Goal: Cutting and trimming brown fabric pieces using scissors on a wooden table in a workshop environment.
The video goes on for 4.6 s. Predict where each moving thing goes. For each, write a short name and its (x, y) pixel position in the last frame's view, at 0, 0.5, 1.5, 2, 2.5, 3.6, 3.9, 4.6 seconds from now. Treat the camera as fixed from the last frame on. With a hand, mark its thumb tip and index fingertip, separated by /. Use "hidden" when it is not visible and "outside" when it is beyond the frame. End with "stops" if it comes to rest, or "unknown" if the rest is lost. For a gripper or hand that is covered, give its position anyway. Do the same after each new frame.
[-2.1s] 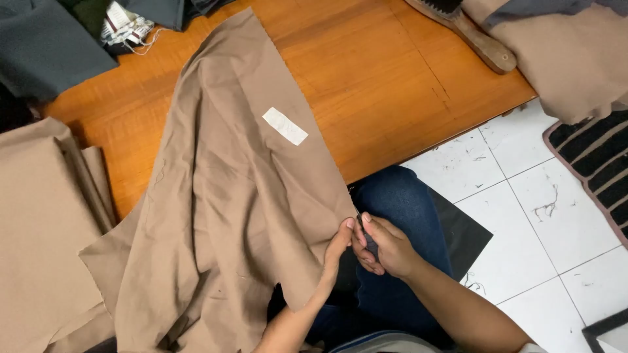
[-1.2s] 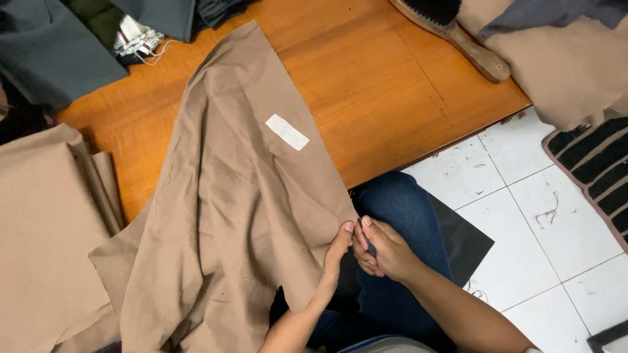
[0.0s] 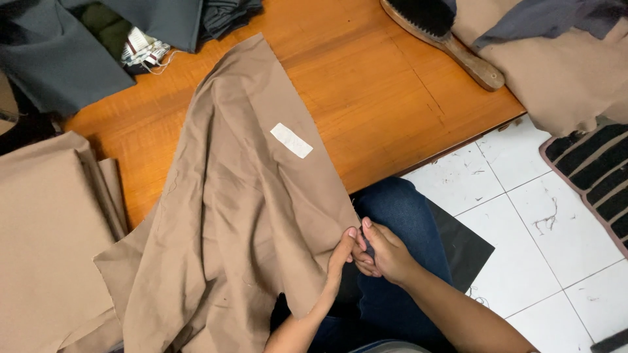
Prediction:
left hand: (349, 228)/(354, 236) (345, 230)/(333, 221) unknown

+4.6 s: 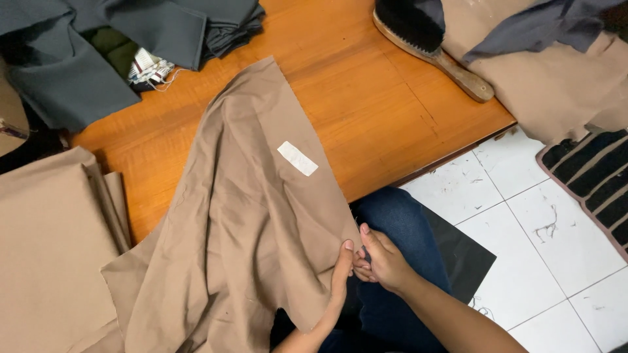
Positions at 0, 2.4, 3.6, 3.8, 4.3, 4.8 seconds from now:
brown fabric piece with white label: (246, 222) hidden (258, 214) stops
small black thread snips: (366, 251) (358, 239) (361, 243) stops
right hand: (363, 225)/(363, 261) (357, 221)/(346, 236) (360, 222)/(356, 251) stops

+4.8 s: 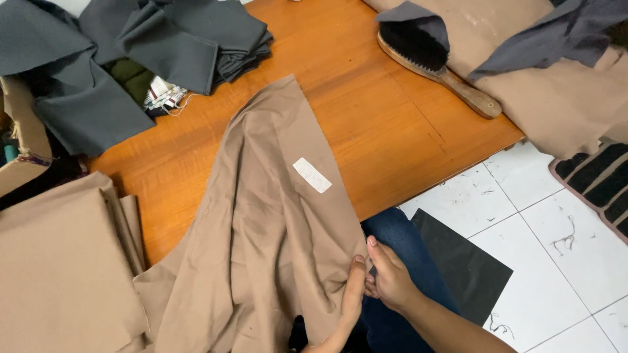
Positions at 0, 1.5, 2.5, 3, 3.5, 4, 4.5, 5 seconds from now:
left hand: (359, 257)/(341, 237) (362, 268)/(302, 228) (359, 271)/(306, 228) (361, 272)/(308, 232) (363, 273)/(311, 234) (363, 272)/(304, 232) stops
right hand: (369, 239)/(366, 271) (374, 238)/(349, 247) (372, 239)/(369, 263) (371, 239)/(355, 259) (372, 238)/(343, 239) (371, 238)/(364, 263) (372, 234)/(346, 239) (371, 232)/(340, 238)

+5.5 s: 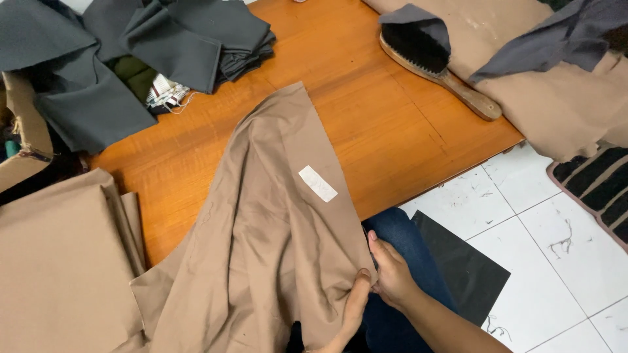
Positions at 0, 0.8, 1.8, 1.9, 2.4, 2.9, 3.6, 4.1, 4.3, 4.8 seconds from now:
small black thread snips: (374, 258) (376, 274) (370, 266) stops
left hand: (365, 271)/(305, 227) (351, 254)/(334, 236) (356, 247)/(354, 240) (353, 246)/(346, 231) (352, 246)/(346, 230) (354, 246)/(338, 232) (362, 248)/(349, 236) (362, 250)/(339, 230) (362, 250)/(343, 233) (363, 249)/(345, 231)
right hand: (373, 233)/(347, 238) (358, 284)/(360, 285) (371, 250)/(365, 280) (371, 249)/(362, 278) (373, 249)/(364, 276) (373, 249)/(355, 269) (374, 246)/(363, 273) (374, 246)/(365, 277) (373, 246)/(361, 273) (374, 244)/(355, 264)

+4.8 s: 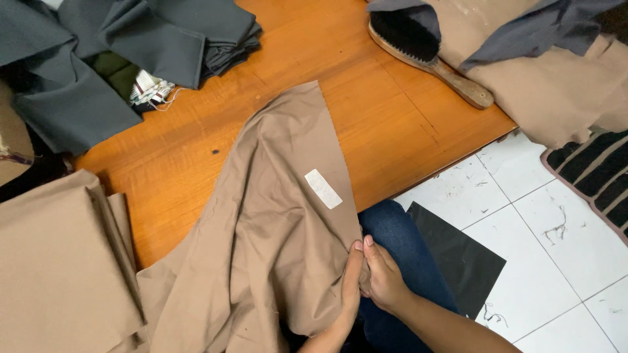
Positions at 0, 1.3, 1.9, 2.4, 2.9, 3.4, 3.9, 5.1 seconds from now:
brown fabric piece with white label: (267, 240) (262, 242) (251, 266) (224, 297) (203, 264) (203, 254) (199, 253) (231, 262)
small black thread snips: (367, 260) (369, 256) (364, 299) (282, 183) (212, 157) (241, 131) (233, 159) (286, 155)
left hand: (357, 244)/(339, 226) (342, 248)/(329, 225) (330, 281)/(341, 243) (282, 278)/(323, 265) (257, 272)/(239, 267) (267, 268)/(268, 264) (270, 260)/(238, 267) (304, 269)/(285, 264)
right hand: (368, 238)/(349, 259) (372, 240)/(356, 260) (345, 307)/(341, 301) (260, 202)/(267, 169) (206, 186)/(217, 145) (233, 161)/(239, 124) (243, 207)/(238, 161) (262, 143)/(282, 152)

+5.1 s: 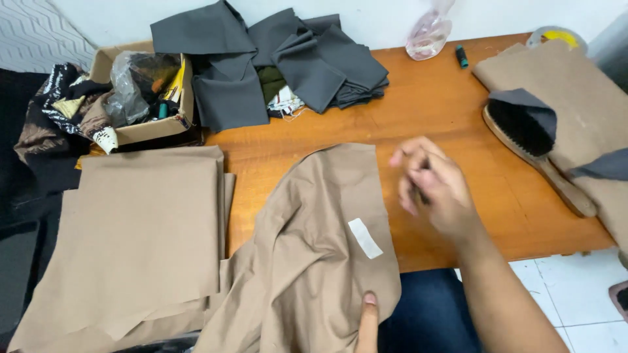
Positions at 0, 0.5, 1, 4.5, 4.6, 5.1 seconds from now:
brown fabric piece with white label: (308, 265) (328, 275) (326, 264) (266, 309) (263, 303) (260, 289)
small black thread snips: (422, 192) (451, 312) (450, 308) (418, 300) (412, 300) (400, 304)
right hand: (410, 177)/(414, 188) (438, 309)/(437, 318) (421, 302)/(444, 320) (386, 309)/(412, 316) (382, 307)/(406, 314) (380, 309)/(395, 315)

